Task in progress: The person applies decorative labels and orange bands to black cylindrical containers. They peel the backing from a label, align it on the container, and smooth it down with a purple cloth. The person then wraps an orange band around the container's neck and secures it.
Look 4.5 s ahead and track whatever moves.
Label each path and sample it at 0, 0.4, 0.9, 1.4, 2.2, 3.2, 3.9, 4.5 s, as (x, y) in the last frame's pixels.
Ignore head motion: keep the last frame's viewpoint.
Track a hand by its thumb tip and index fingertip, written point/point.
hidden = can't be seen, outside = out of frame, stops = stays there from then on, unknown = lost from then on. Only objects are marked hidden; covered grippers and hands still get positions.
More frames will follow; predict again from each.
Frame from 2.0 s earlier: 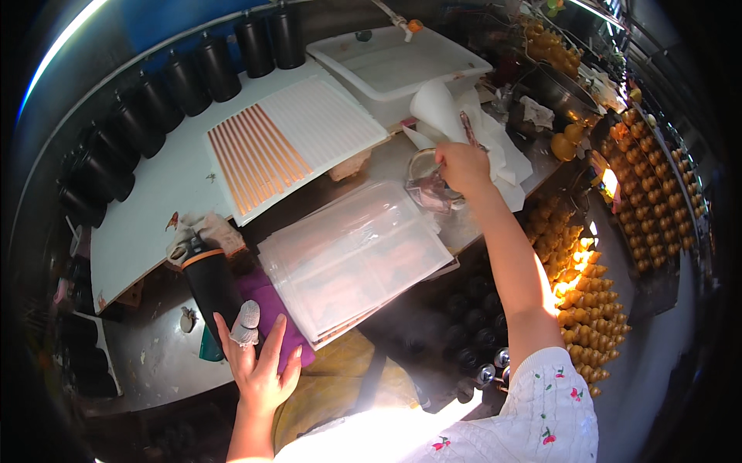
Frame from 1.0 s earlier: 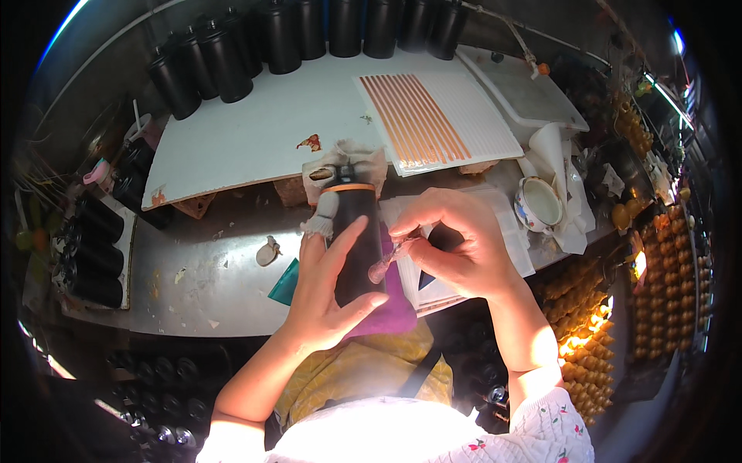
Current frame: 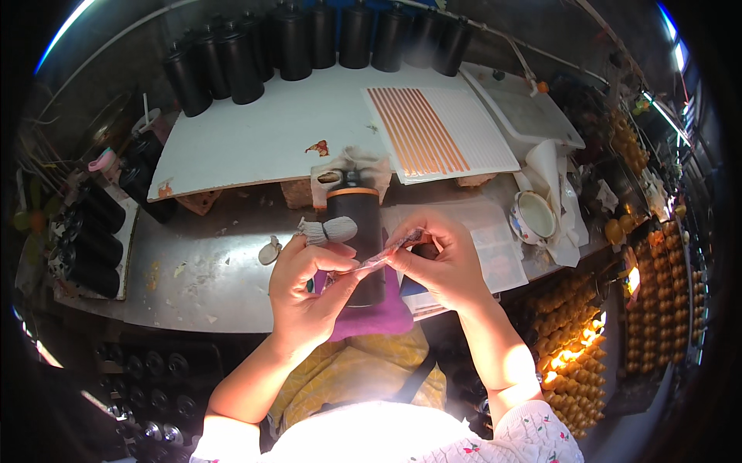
transparent decal label with gold print: (380, 257) (365, 250) (366, 257) (363, 253) (371, 273) (355, 252) stops
dark blue squeegee: (424, 251) (426, 240) (429, 240) (429, 259) (407, 269) (395, 253) (405, 279) (413, 301)
left hand: (363, 277)/(354, 261) (344, 255)/(337, 247) (343, 270)/(335, 248) (340, 261)/(332, 253) (350, 248)/(347, 247) (314, 215)/(321, 218) (337, 282)/(331, 282) (331, 289)/(328, 292)
right hand: (386, 257)/(389, 242) (388, 239)/(391, 230) (388, 242)/(392, 230) (386, 261)/(390, 242) (389, 230)/(387, 238) (375, 209)/(381, 219) (385, 270)/(402, 269) (384, 277)/(403, 277)

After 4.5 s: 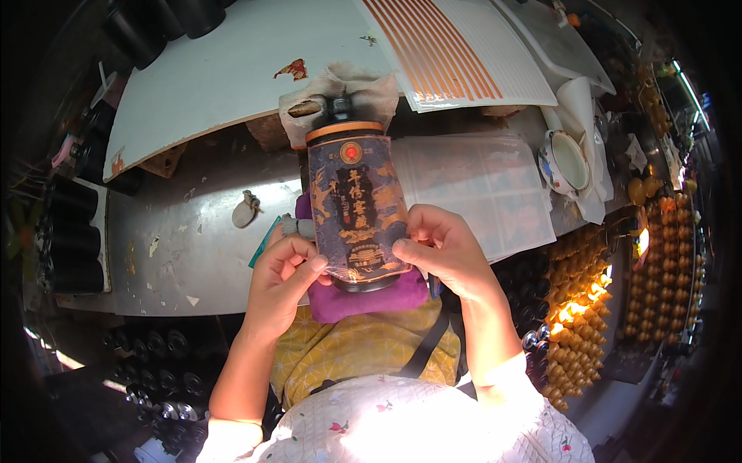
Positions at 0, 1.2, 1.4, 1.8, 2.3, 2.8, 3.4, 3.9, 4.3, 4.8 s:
dark blue squeegee: (430, 278) (412, 213) (413, 213) (417, 206) (422, 224) (416, 211) (411, 207) (426, 231) (423, 235) (419, 241)
left hand: (322, 259)/(319, 262) (307, 172)/(306, 175) (302, 171)/(300, 167) (353, 192)/(346, 154) (323, 175)/(318, 172) (317, 156)/(308, 163) (312, 151)/(305, 164) (319, 193)/(305, 179) (353, 251)/(309, 177) (362, 258)/(316, 176)
right hand: (392, 245)/(416, 243) (386, 163)/(397, 158) (386, 162)/(399, 157) (379, 187)/(391, 182) (397, 169)/(408, 163) (390, 151)/(397, 154) (389, 144)/(393, 149) (393, 181)/(398, 175) (380, 248)/(395, 203) (376, 265)/(398, 162)

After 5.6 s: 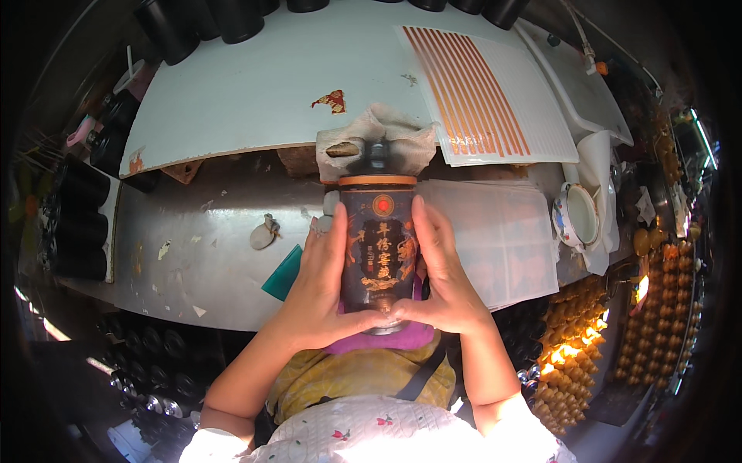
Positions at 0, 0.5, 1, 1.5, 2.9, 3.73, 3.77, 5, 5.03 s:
transparent decal label with gold print: (383, 251) (384, 252) (380, 252) (384, 254) (376, 246) (368, 232) (367, 232) (381, 245) (381, 245)
left hand: (389, 318)/(337, 202) (383, 326)/(347, 208) (382, 311)/(332, 184) (368, 315)/(338, 228) (369, 279)/(316, 194) (353, 286)/(314, 191) (356, 290)/(313, 194) (370, 321)/(328, 246) (373, 324)/(327, 246)
right hand: (383, 313)/(417, 198) (386, 317)/(426, 199) (378, 297)/(428, 189) (403, 306)/(434, 206) (376, 281)/(411, 190) (373, 275)/(407, 198) (373, 277)/(406, 201) (413, 291)/(409, 255) (415, 290)/(407, 256)

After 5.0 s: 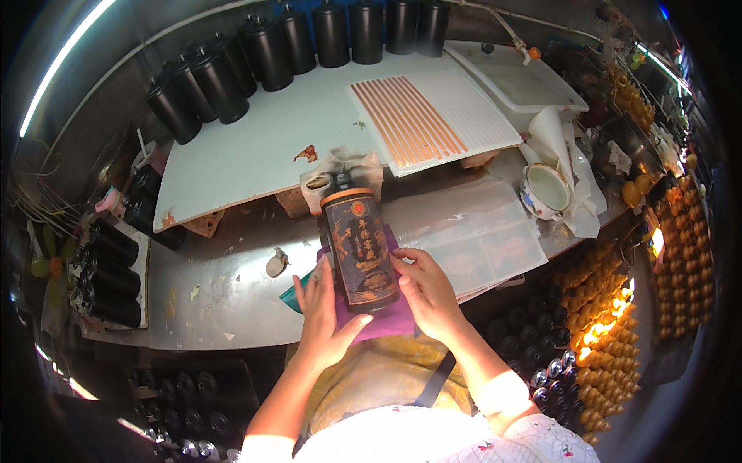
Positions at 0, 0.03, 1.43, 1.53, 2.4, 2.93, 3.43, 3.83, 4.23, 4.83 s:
left hand: (369, 313)/(325, 259) (370, 313)/(324, 258) (364, 283)/(319, 221) (365, 279)/(316, 217) (368, 275)/(316, 214) (349, 281)/(314, 230) (336, 293)/(317, 251) (339, 302)/(320, 257) (349, 302)/(320, 254) (375, 323)/(318, 262)
right hand: (396, 279)/(391, 255) (397, 277)/(390, 257) (375, 285)/(381, 218) (371, 272)/(381, 205) (360, 269)/(383, 197) (370, 274)/(396, 210) (388, 287)/(393, 243) (386, 289)/(392, 240) (413, 268)/(405, 239) (356, 256)/(339, 234)

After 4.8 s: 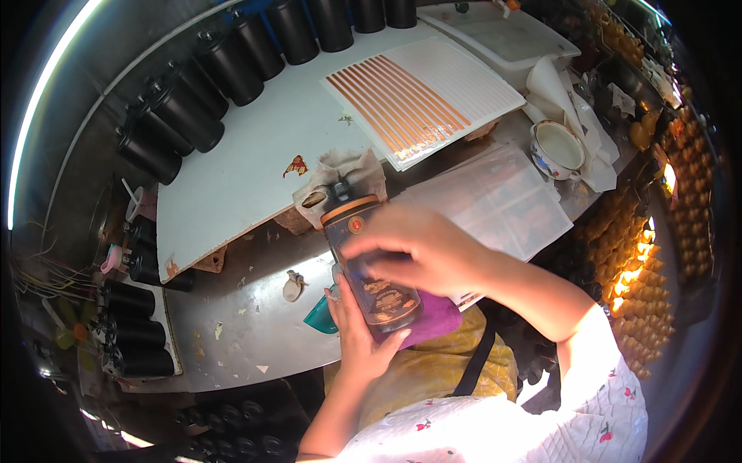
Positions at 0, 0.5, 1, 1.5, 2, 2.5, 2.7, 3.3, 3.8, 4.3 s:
dark blue squeegee: (377, 257) (392, 264) (376, 201) (378, 179) (400, 334) (380, 336) (406, 295) (364, 315) (423, 280) (415, 267)
teal squeegee: (321, 316) (321, 316) (321, 316) (321, 316) (321, 316) (321, 316) (321, 316) (339, 301) (321, 290) (362, 272)
left hand: (410, 329)/(337, 278) (412, 328)/(342, 278) (400, 330)/(342, 276) (386, 321)/(344, 273) (387, 321)/(337, 275) (395, 313)/(345, 276) (407, 318)/(340, 275) (365, 349)/(337, 304) (318, 315)/(307, 274) (385, 276)/(352, 252)
right hand: (376, 270)/(353, 252) (386, 278)/(380, 264) (366, 223)/(367, 206) (375, 197)/(383, 185) (410, 340)/(411, 331) (401, 348)/(384, 336) (401, 296)/(394, 279) (380, 327)/(363, 316) (415, 276)/(428, 251) (410, 267)/(412, 239)

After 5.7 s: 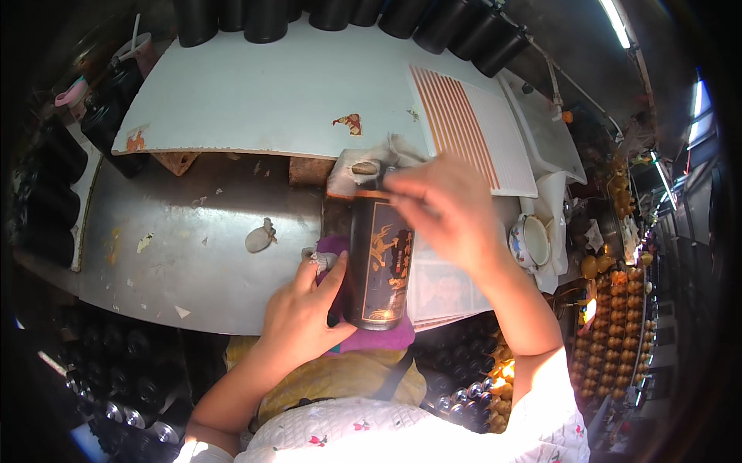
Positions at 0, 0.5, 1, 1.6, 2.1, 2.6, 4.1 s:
black cylindrical bottle with orange band: (378, 255) (380, 250) (373, 253) (354, 246) (355, 250) (383, 255) (383, 255)
transparent decal label with gold print: (388, 260) (396, 254) (384, 260) (358, 252) (358, 256) (387, 260) (387, 260)
dark blue squeegee: (400, 191) (349, 322) (441, 324) (481, 231) (480, 230) (518, 370) (466, 336)
teal squeegee: (334, 345) (337, 348) (295, 307) (270, 304) stops
thin orange decal strip: hidden hidden hidden (474, 135) (486, 151) (508, 355) (403, 321)
left hand: (347, 324)/(344, 255) (353, 326)/(343, 260) (330, 316)/(304, 248) (362, 319)/(328, 246) (360, 322)/(319, 243) (401, 381)/(386, 267) (338, 315)/(331, 321)
right hand: (402, 198)/(399, 181) (368, 335)/(363, 332) (450, 274)/(429, 294) (495, 200)/(488, 197) (505, 197)/(498, 200) (540, 330)/(533, 335) (479, 299)/(475, 306)

